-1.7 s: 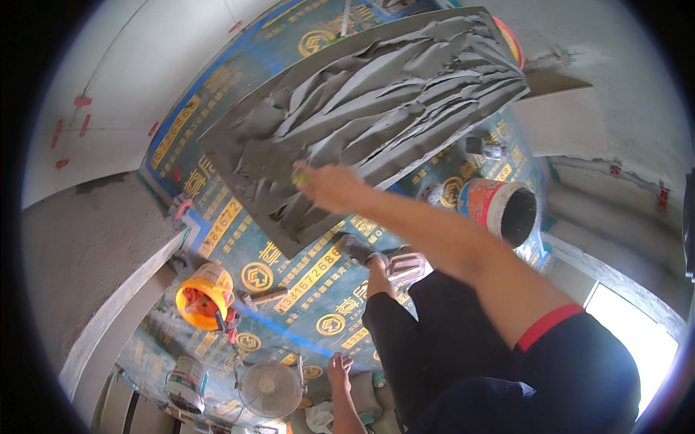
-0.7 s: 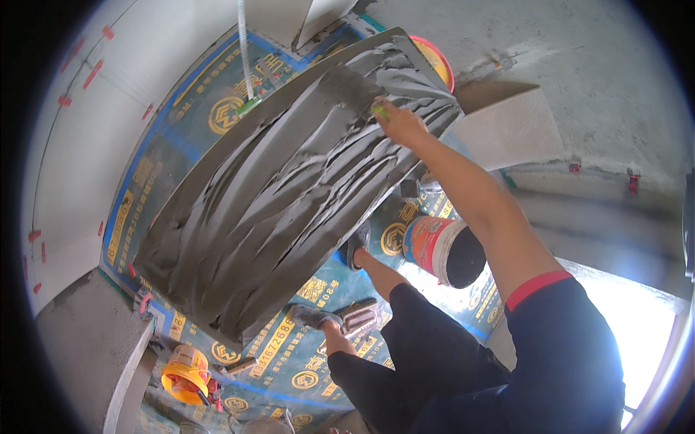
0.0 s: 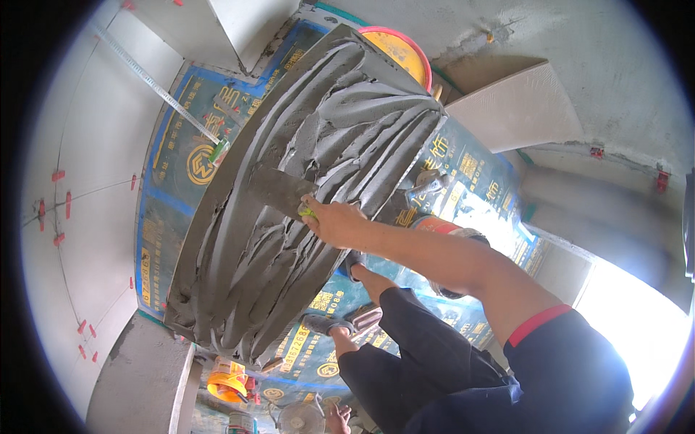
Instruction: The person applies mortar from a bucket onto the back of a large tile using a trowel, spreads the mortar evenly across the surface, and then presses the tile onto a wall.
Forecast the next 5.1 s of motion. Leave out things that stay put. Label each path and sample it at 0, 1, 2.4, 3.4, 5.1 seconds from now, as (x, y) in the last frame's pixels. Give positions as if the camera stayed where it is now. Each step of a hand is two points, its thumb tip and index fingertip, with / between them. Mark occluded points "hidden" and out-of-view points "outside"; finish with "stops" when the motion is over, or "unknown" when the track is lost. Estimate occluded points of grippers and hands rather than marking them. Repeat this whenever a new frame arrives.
trowel with green handle: (289, 196) (367, 148) (401, 183) (270, 271) (193, 340)
right hand: (310, 212)/(311, 194) (382, 167)/(385, 167) (420, 205)/(423, 200) (287, 305)/(292, 286) (201, 343)/(208, 336)

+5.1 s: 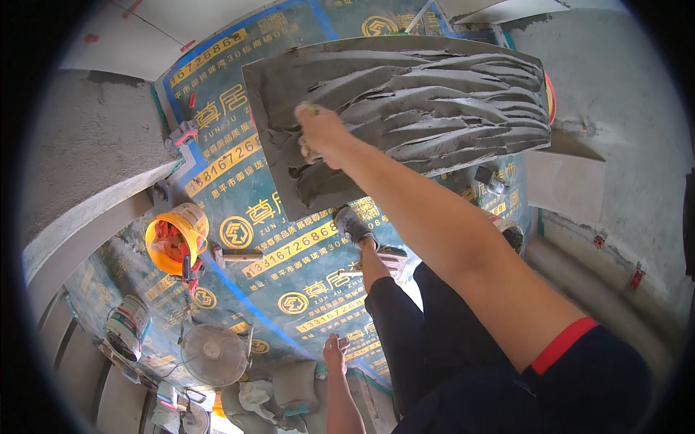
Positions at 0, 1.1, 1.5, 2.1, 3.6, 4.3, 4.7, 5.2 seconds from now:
trowel with green handle: (289, 102) (328, 217) (418, 188) (459, 183) (557, 160) (459, 173) (375, 207) (312, 253)
left hand: (330, 335)/(338, 336) (327, 339)/(335, 338) (323, 335)/(331, 335) (310, 330)/(313, 333) (365, 312)/(359, 320) (371, 322)/(369, 328) (352, 337)/(356, 340) (359, 340)/(366, 340)
right hand: (307, 108)/(306, 118) (349, 236)/(354, 222) (420, 223)/(428, 202) (448, 220)/(452, 199) (539, 179)/(541, 180) (454, 206)/(456, 197) (388, 237)/(391, 224) (351, 264)/(352, 249)

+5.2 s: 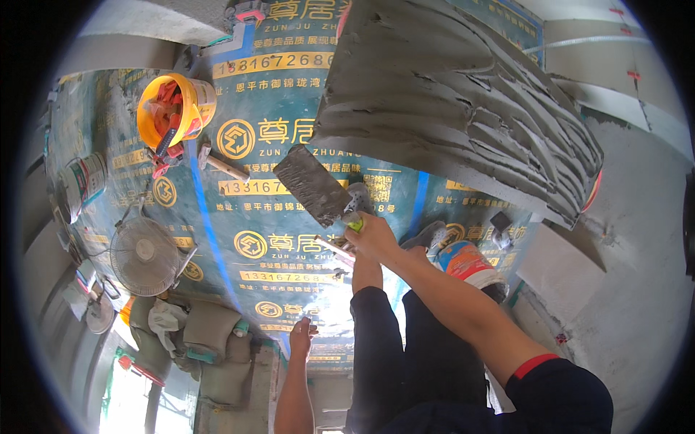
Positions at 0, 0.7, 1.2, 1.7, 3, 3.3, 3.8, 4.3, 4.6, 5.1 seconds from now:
trowel with green handle: (320, 193) (273, 170) (514, 279) (462, 301) (468, 298) stops
large mortar-coated tile: (456, 103) (456, 103) (456, 103) (456, 103) (463, 130) (467, 121) (486, 145) (549, 184) (580, 226) (602, 232)
left hand: (306, 318)/(312, 322) (299, 313)/(306, 315) (282, 271)/(279, 274) (248, 182)/(242, 185) outside outside outside unknown
right hand: (350, 231)/(358, 216) (294, 195)/(301, 207) (499, 302)/(489, 304) (436, 304)/(438, 301) (332, 175)/(303, 160) (331, 188)/(308, 176) (383, 322)/(347, 304) outside outside unknown

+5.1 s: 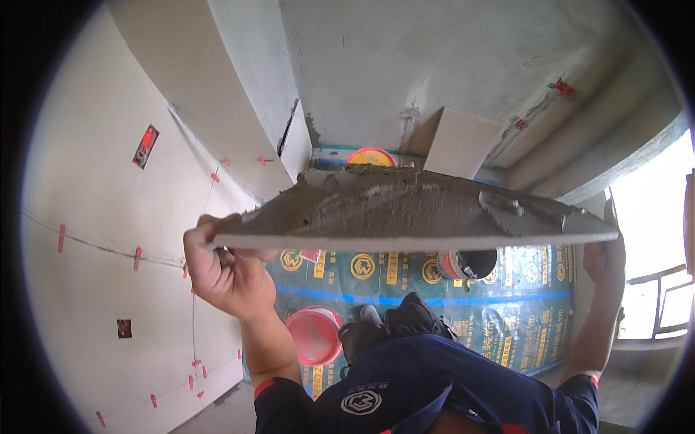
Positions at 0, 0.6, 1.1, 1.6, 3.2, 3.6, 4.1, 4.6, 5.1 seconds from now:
large mortar-coated tile: (396, 206) (409, 67) (420, 61) (433, 52) (478, 114) (473, 114) (490, 136) (484, 124) (447, 80)
left hand: (240, 220)/(233, 225) outside outside outside (354, 82)/(347, 85) (375, 85)/(367, 91) (423, 88)/(412, 90) (441, 69)/(429, 74) (420, 28)/(406, 36)
right hand: (604, 210)/(586, 210) (589, 65)/(573, 72) (505, 93)/(503, 99) (484, 94)/(483, 93) (486, 114)/(502, 113) (489, 96)/(492, 98) (502, 104)/(497, 102) (509, 91)/(500, 92) (477, 28)/(464, 28)

